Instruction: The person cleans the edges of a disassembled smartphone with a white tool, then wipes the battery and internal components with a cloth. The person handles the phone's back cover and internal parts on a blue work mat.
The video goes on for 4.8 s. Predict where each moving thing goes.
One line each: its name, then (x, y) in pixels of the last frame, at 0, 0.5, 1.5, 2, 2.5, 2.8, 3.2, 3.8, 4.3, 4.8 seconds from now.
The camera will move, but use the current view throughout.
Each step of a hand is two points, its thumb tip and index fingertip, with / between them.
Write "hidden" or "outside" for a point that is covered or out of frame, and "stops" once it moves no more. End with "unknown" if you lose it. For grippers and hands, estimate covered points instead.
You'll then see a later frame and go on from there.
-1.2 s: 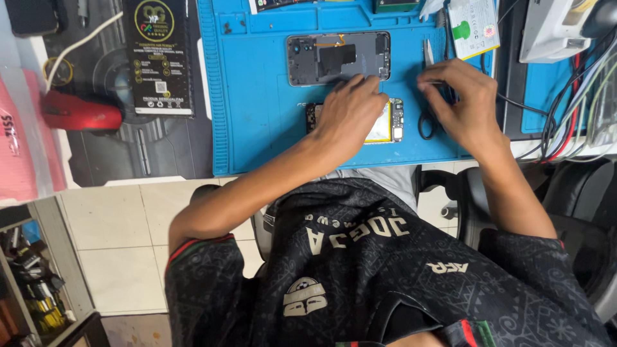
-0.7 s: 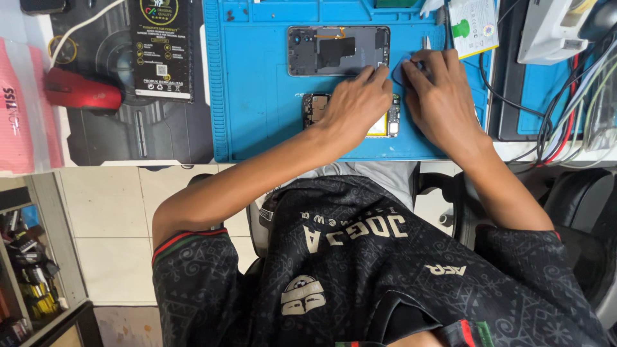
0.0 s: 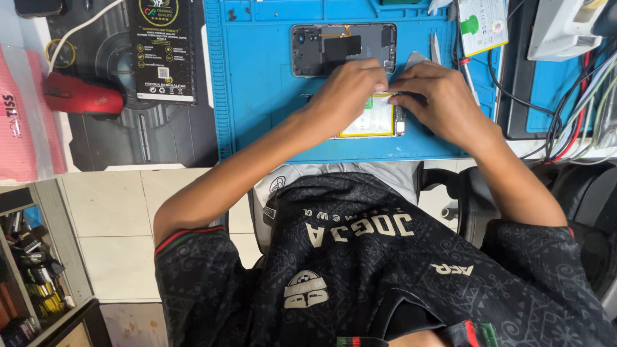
opened smartphone body with yellow-edged battery: (359, 116) (355, 112) (356, 111) (357, 113) (356, 113) (356, 112) (357, 112) (375, 125) (375, 120) (368, 114)
left hand: (374, 89)/(378, 87) (355, 121)/(353, 89) (357, 120)/(352, 87) (357, 122)/(353, 92) (357, 91)/(352, 85) (349, 91)/(350, 87) (359, 91)/(362, 81) (380, 123)/(391, 96) (375, 141)/(395, 80) (363, 139)/(348, 36)
right hand: (395, 103)/(392, 86) (386, 94)/(383, 86) (371, 106)/(366, 90) (377, 95)/(376, 86) (377, 90)/(376, 83) (376, 96)/(374, 84) (385, 94)/(383, 87) (387, 96)/(381, 87) (389, 82)/(391, 40) (392, 104)/(395, 81)

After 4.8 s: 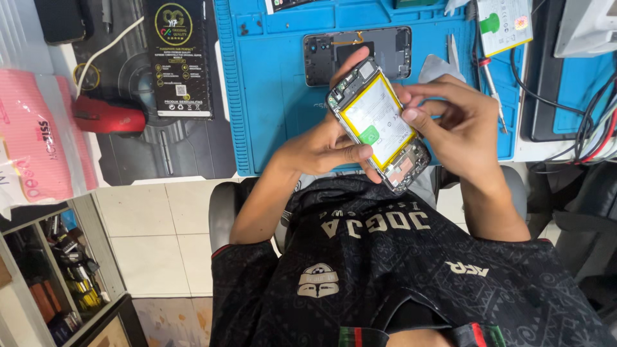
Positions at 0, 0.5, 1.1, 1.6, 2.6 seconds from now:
opened smartphone body with yellow-edged battery: (379, 125) (379, 119) (378, 105) (380, 106) (367, 103)
left hand: (374, 152)/(357, 50) (378, 147)/(354, 50) (367, 130)/(358, 54) (375, 144)/(336, 33) (387, 142)/(314, 82)
right hand: (404, 113)/(406, 90) (391, 99)/(398, 74) (406, 104)/(407, 66) (408, 83)/(413, 62) (377, 134)/(380, 107)

